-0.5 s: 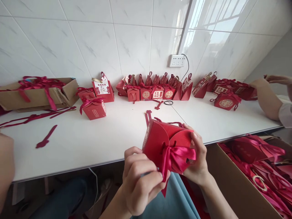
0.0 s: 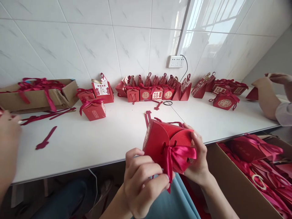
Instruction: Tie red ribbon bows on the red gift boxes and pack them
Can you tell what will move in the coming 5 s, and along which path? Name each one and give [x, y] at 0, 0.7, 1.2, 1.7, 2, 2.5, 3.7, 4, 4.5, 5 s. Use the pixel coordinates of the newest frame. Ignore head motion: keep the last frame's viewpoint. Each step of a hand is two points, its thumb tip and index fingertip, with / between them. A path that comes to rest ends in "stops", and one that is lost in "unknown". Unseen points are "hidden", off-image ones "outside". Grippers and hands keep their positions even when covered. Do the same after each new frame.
red gift box with ribbon bow: [168, 147] [205, 132] [215, 135] outside outside [267, 163] [242, 147] [278, 153] [251, 150] [242, 149]
left hand: [166, 170]/[166, 178] [159, 132]/[159, 134] [159, 134]/[158, 137] [160, 135]/[158, 137] stops
right hand: [170, 154]/[194, 134] [240, 139]/[204, 128] [210, 150]/[233, 130] outside outside [257, 168]/outside [236, 156]/[256, 151] outside/[279, 160] [258, 159]/[271, 158] [235, 158]/[252, 150]

